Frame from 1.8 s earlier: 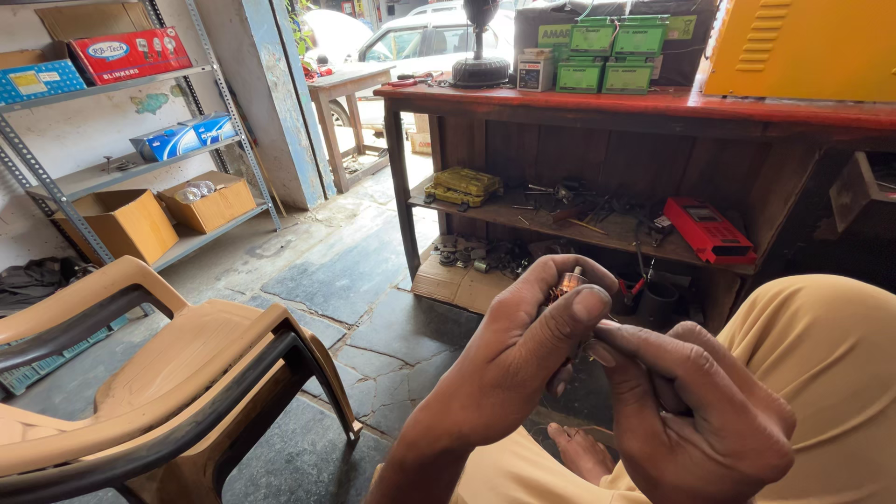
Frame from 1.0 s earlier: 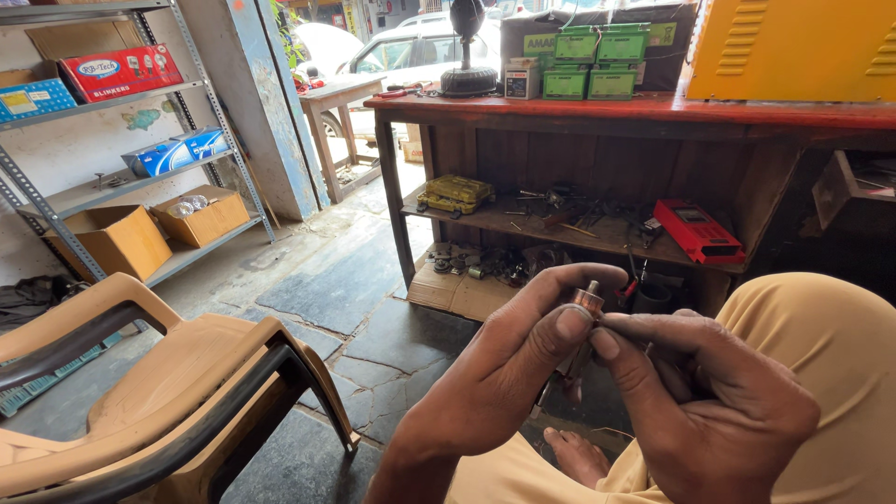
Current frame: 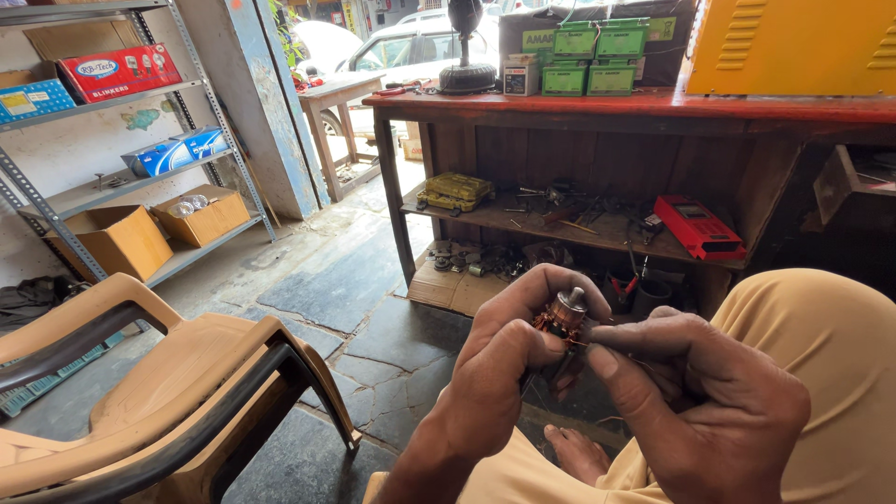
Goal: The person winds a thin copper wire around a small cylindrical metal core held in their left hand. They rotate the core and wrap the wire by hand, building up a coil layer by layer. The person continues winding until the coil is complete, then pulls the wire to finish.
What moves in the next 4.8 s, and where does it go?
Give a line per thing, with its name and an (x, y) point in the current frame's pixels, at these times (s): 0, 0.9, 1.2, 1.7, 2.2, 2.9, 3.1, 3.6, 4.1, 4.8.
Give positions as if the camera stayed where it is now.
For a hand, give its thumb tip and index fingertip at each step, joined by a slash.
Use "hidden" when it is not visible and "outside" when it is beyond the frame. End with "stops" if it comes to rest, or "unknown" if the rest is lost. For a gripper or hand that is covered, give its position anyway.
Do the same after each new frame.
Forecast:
small motor armature with copper windings: (559, 328) (521, 335) (514, 330) (509, 315) (492, 319) (458, 292) (470, 280) (497, 276) (562, 334) (570, 343)
thin copper wire: (581, 344) (543, 345) (539, 338) hidden hidden (491, 353) (500, 340) hidden hidden (585, 334)
left hand: (543, 341)/(594, 313) (508, 265)/(559, 282) (506, 265)/(547, 285) (486, 246)/(535, 259) (458, 253)/(503, 260) (422, 256)/(466, 223) (436, 241)/(475, 218) (525, 262)/(513, 221) (562, 280)/(602, 281) (566, 292)/(608, 284)
right hand: (603, 353)/(610, 335) (564, 364)/(565, 338) (563, 369)/(550, 346) (552, 357)/(550, 328) (534, 378)/(523, 351) (497, 386)/(498, 328) (516, 378)/(505, 335) (524, 369)/(528, 344) (575, 343)/(588, 322) (603, 340)/(608, 318)

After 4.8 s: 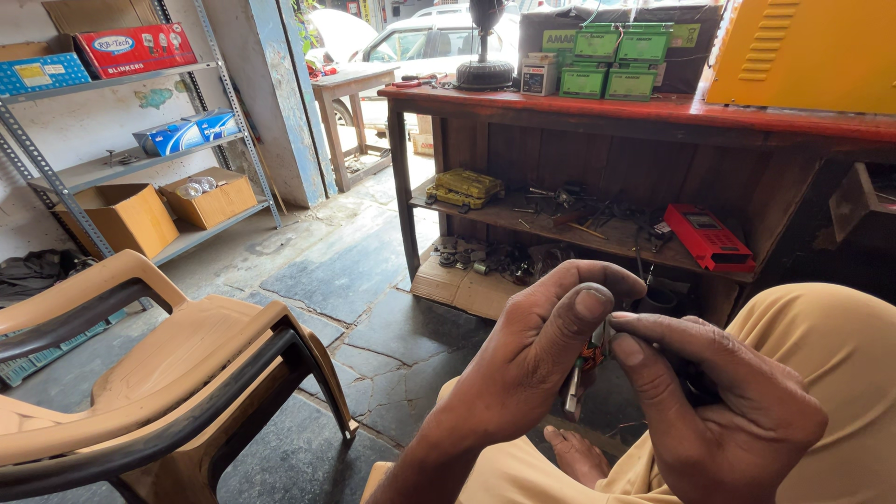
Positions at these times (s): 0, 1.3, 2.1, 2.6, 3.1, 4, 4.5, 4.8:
small motor armature with copper windings: (594, 343) (581, 330) (574, 309) (577, 309) (595, 316) (562, 322) (542, 322) (545, 317)
thin copper wire: (606, 336) (604, 323) (597, 301) (597, 302) (612, 307) (583, 328) (559, 348) (553, 351)
left hand: (597, 291)/(634, 287) (572, 389)/(595, 233) (590, 352)/(577, 242) (577, 356)/(584, 232) (592, 345)/(631, 257) (555, 257)/(604, 281) (529, 254)/(576, 271) (532, 260)/(569, 270)
right hand: (625, 343)/(631, 321) (614, 340)/(624, 310) (607, 316)/(611, 293) (608, 317)/(614, 292) (621, 319)/(635, 306) (602, 340)/(606, 324) (573, 354)/(573, 337) (569, 362)/(568, 348)

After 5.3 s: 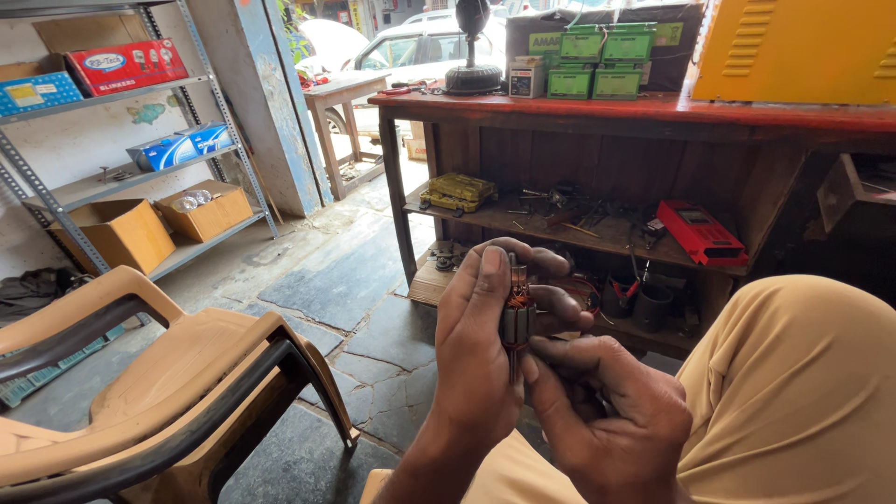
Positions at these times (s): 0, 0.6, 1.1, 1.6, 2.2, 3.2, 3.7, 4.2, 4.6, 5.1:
small motor armature with copper windings: (515, 316) (530, 294) (537, 285) (530, 284) (556, 314) (573, 322) (585, 337) (590, 331) (566, 342) (543, 336)
thin copper wire: hidden hidden hidden hidden hidden (602, 330) (615, 337) (622, 326) (593, 329) (577, 342)
left hand: (484, 257)/(528, 265) (508, 267)/(530, 226) (558, 283)/(541, 233) (574, 287)/(533, 228) (595, 314)/(576, 251) (603, 374)/(581, 256) (604, 394)/(611, 267) (636, 423)/(628, 278) (562, 281)/(613, 305) (526, 266)/(585, 294)
right hand: (532, 362)/(540, 345) (546, 341)/(576, 305) (562, 334)/(572, 322) (566, 359)/(569, 321) (600, 339)/(625, 328) (612, 341)/(626, 318) (629, 339)/(638, 327) (630, 345)/(647, 336) (628, 341)/(630, 321) (603, 348)/(600, 328)

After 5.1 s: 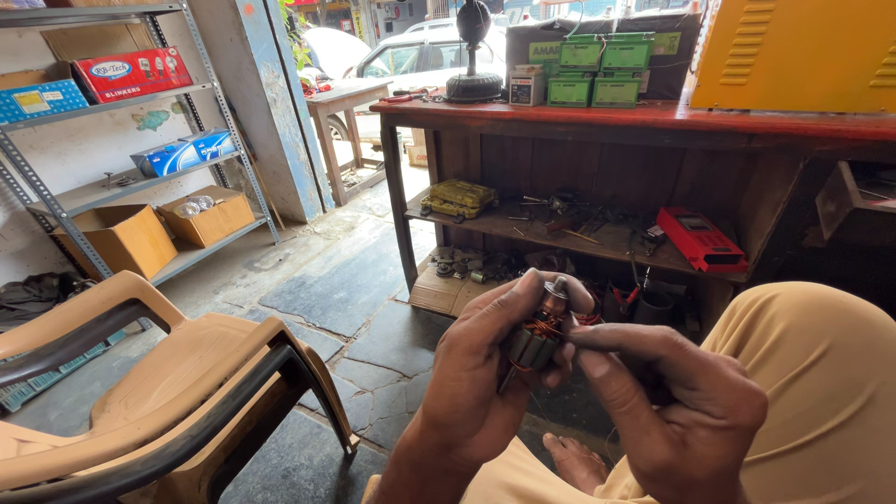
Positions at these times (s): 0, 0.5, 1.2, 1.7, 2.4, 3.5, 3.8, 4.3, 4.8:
small motor armature with copper windings: (535, 339) (503, 323) (506, 312) (509, 308) (513, 298) (559, 302) (578, 313) (580, 328) (582, 325)
thin copper wire: (568, 344) (528, 349) hidden hidden (528, 379) hidden hidden (610, 325) (613, 322)
left hand: (516, 271)/(575, 297) (482, 257)/(534, 277) (474, 256)/(530, 263) (479, 255)/(519, 256) (495, 267)/(526, 223) (574, 285)/(588, 242) (589, 312)/(604, 246) (613, 372)/(603, 245) (609, 361)/(607, 281)
right hand: (594, 350)/(591, 330) (540, 361)/(548, 344) (527, 365)/(524, 352) (524, 363)/(529, 346) (535, 367)/(535, 356) (598, 330)/(601, 310) (627, 316)/(635, 295) (620, 339)/(650, 314) (622, 329)/(647, 322)

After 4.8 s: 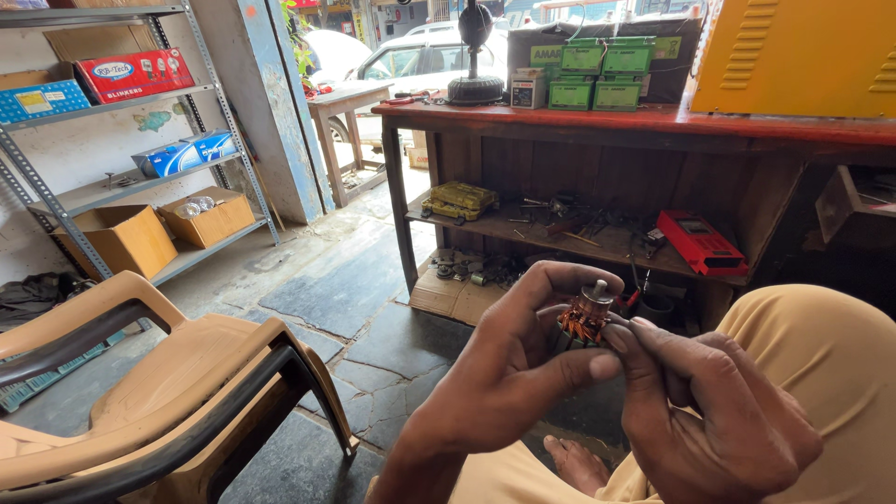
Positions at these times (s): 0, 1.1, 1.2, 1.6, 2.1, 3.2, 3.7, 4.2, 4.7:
small motor armature with copper windings: (582, 326) (552, 309) (551, 309) (542, 309) (536, 311) (515, 302) (506, 306) (511, 302) (498, 294)
thin copper wire: (613, 323) (548, 401) (548, 401) (552, 338) (543, 339) (531, 344) hidden hidden hidden
left hand: (609, 362)/(607, 283) (519, 273)/(574, 254) (518, 271)/(573, 251) (511, 267)/(566, 243) (504, 272)/(550, 248) (485, 261)/(532, 227) (469, 264)/(520, 226) (480, 266)/(508, 228) (533, 285)/(504, 244)
right hand: (622, 330)/(647, 324) (584, 328)/(594, 305) (581, 329)/(591, 310) (561, 340)/(579, 326) (552, 345)/(564, 336) (546, 364)/(539, 341) (513, 373)/(524, 339) (523, 374)/(535, 354) (526, 368)/(529, 353)

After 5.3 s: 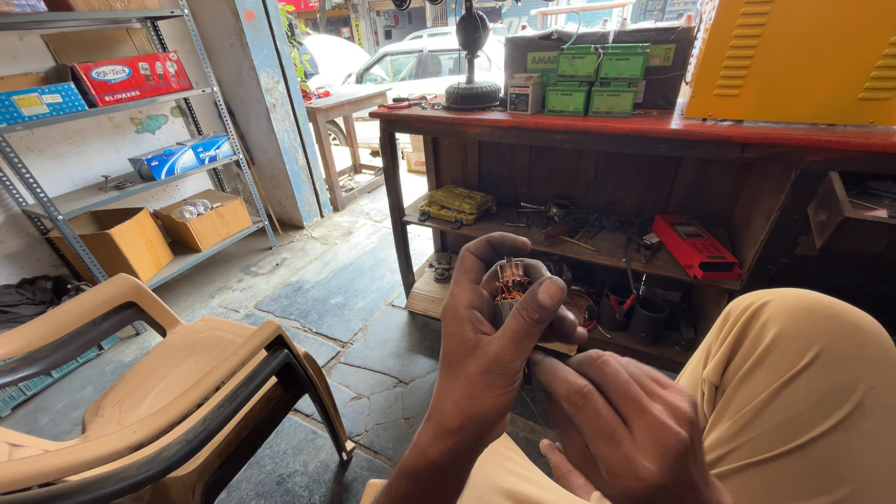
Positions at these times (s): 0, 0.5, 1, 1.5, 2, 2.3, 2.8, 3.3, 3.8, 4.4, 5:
small motor armature with copper windings: (511, 298) (549, 311) (561, 344) (568, 348) (578, 348) (580, 355) (579, 371) (570, 367) (551, 331) (553, 332) (571, 305)
thin copper wire: hidden hidden (584, 351) (589, 353) (606, 356) (614, 350) (616, 347) (598, 360) (574, 356) (561, 385) (563, 364)
left hand: (555, 283)/(529, 247) (587, 310)/(580, 283) (606, 400)/(611, 295) (605, 407)/(592, 256) (598, 414)/(609, 282) (604, 425)/(619, 303) (609, 457)/(616, 300) (561, 439)/(601, 283) (537, 384)/(567, 247) (504, 340)/(588, 246) (526, 312)/(590, 250)
right hand: (537, 410)/(549, 354) (602, 360)/(611, 334) (604, 366)/(599, 317) (604, 361)/(611, 330) (621, 358)/(637, 347) (634, 353)/(651, 347) (643, 360)/(639, 335) (621, 380)/(619, 363) (570, 385)/(597, 327) (568, 421)/(591, 369) (575, 399)/(589, 344)

